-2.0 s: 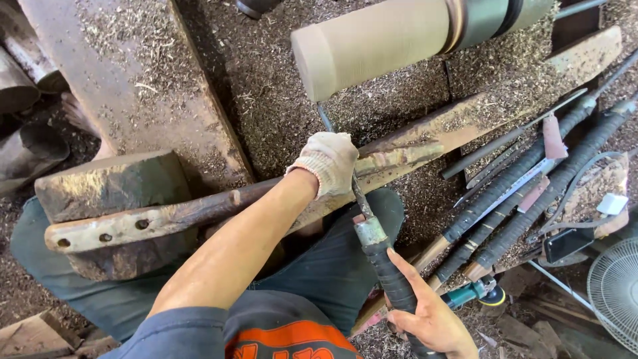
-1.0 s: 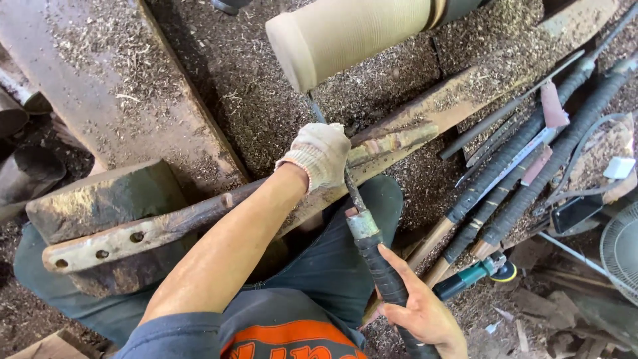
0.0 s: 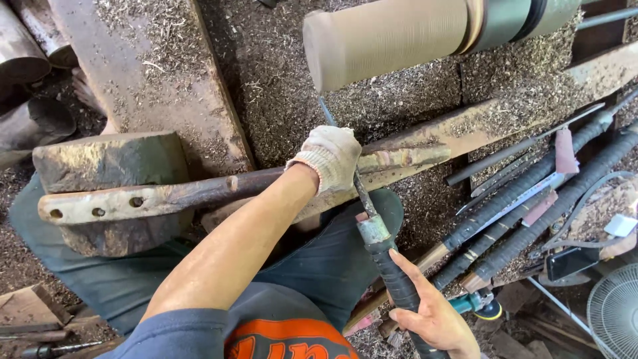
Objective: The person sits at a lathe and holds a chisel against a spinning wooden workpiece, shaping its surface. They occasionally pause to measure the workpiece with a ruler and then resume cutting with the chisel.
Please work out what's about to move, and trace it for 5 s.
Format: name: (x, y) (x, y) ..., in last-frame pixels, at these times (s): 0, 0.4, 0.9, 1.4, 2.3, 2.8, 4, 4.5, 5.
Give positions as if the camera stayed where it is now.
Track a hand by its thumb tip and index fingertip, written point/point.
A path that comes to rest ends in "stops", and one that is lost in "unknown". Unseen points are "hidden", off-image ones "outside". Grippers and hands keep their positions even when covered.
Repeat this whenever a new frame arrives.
long chisel with black-wrapped handle: (380, 246) (376, 250) (365, 254) (379, 248) (377, 248) (357, 254) (377, 245) (358, 250) (375, 246)
right hand: (393, 318)/(390, 250) (381, 323)/(385, 256) (360, 326)/(373, 263) (384, 322)/(387, 256) (380, 321)/(386, 258) (347, 325)/(365, 264) (382, 320)/(386, 257) (350, 320)/(366, 261) (375, 317)/(384, 253)

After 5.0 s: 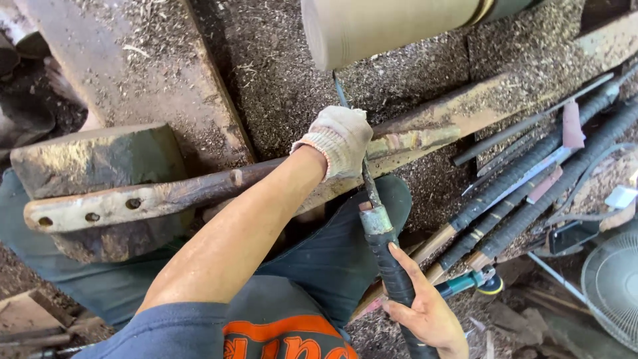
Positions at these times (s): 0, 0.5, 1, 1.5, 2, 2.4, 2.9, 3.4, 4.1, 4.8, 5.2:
long chisel with black-wrapped handle: (382, 238) (400, 229) (388, 233) (366, 244) (378, 242) (394, 236) (379, 238) (459, 235) (467, 197) (484, 190) (484, 190)
flexible ruler strip: (528, 177) (528, 177) (528, 177) (528, 177) (528, 177) (528, 177) (528, 177) (528, 177) (528, 177) (553, 277) (357, 269)
left hand: (351, 159)/(350, 146) (358, 156)/(354, 143) (356, 160)/(354, 142) (349, 165)/(349, 147) (353, 164)/(350, 143) (357, 159)/(352, 141) (356, 161)/(359, 142) (338, 87)/(350, 20) (326, 283)/(328, 246) (375, 292)/(393, 287) (413, 267)/(435, 250)
right hand: (385, 308)/(391, 244) (413, 298)/(409, 236) (394, 306)/(398, 244) (356, 315)/(375, 254) (376, 312)/(387, 252) (403, 308)/(404, 247) (375, 311)/(389, 251) (453, 284)/(452, 274) (435, 246)/(434, 238) (465, 252)/(464, 252) (401, 245)/(402, 236)

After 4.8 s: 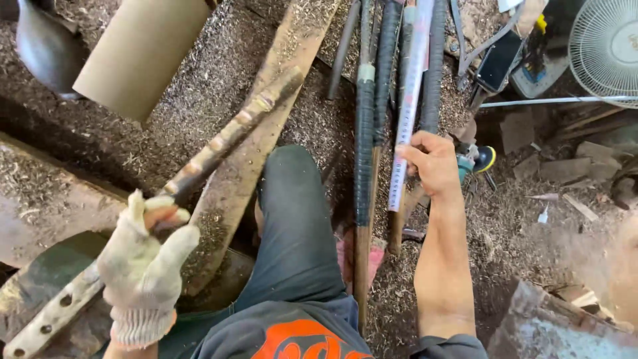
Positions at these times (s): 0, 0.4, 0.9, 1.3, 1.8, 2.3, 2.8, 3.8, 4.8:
long chisel with black-wrapped handle: (365, 98) (365, 98) (365, 98) (365, 98) (365, 98) (365, 98) (365, 98) (380, 73) hidden
flexible ruler strip: (410, 100) (122, 220) (171, 133) (174, 122) (193, 127) (202, 132) (243, 153) (434, 59) (434, 59)
wooden tool rest bar with three holes: (167, 191) (167, 191) (167, 191) (167, 191) (167, 191) (167, 191) (167, 191) (197, 192) (173, 170)
left hand: (195, 231)/(183, 215) (223, 191)/(223, 166) (149, 147)/(139, 138) (146, 130)/(137, 123) (141, 129)/(138, 125) (144, 131)/(137, 125) (185, 131)/(180, 141) (201, 204)/(170, 149) (182, 157)/(178, 136)
right hand: (401, 146)/(403, 147) (287, 185)/(286, 178) (256, 25)/(255, 18) (246, 6)/outside (245, 6)/outside (246, 5)/outside (254, 127)/(249, 114) (372, 171)/(392, 158) unknown

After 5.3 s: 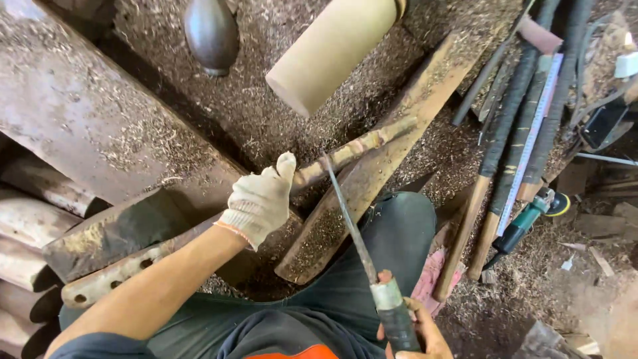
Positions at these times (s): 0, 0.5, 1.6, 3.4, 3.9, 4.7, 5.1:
long chisel with black-wrapped handle: hidden (378, 294) (368, 308) (362, 272) (370, 283) (386, 343) (372, 319)
wooden tool rest bar with three holes: (257, 202) (251, 219) (338, 180) stops
left hand: (285, 183)/(287, 161) (320, 181)/(338, 164) (316, 205)/(321, 184) (315, 198)/(324, 176) (323, 199)/(335, 175) (320, 206)/(325, 189) (318, 206)/(327, 184)

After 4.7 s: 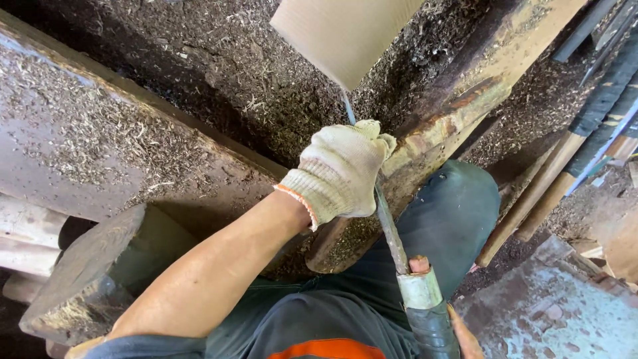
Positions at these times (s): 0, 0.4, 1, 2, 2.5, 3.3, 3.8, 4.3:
long chisel with black-wrapped handle: (427, 313) (420, 308) (417, 303) (420, 293) (420, 289) (422, 287) (425, 283) (421, 278)
right hand: (446, 309)/(432, 307) (438, 344)/(434, 319) (436, 296)/(423, 293) (442, 285)/(417, 282) (443, 280)/(423, 274) (444, 276)/(419, 278) (443, 275)/(422, 261) (443, 270)/(416, 265)

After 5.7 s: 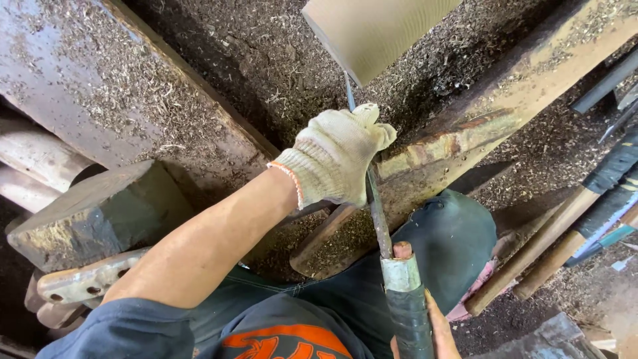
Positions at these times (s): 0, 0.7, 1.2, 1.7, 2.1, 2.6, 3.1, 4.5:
long chisel with black-wrapped handle: (406, 296) (408, 293) (410, 290) (411, 293) (410, 292) (412, 286) (415, 280) (418, 273)
left hand: (354, 185)/(385, 142) (361, 181)/(386, 141) (357, 175)/(374, 145) (358, 178)/(367, 152) (357, 184)/(364, 157) (358, 185)/(365, 156) (361, 180)/(369, 151) (363, 168)/(386, 133)
right hand: (435, 300)/(413, 285) (431, 291)/(410, 286) (441, 295)/(416, 295) (440, 297)/(410, 305) (440, 296)/(410, 306) (441, 285)/(407, 294) (441, 275)/(409, 282) (449, 279)/(417, 270)

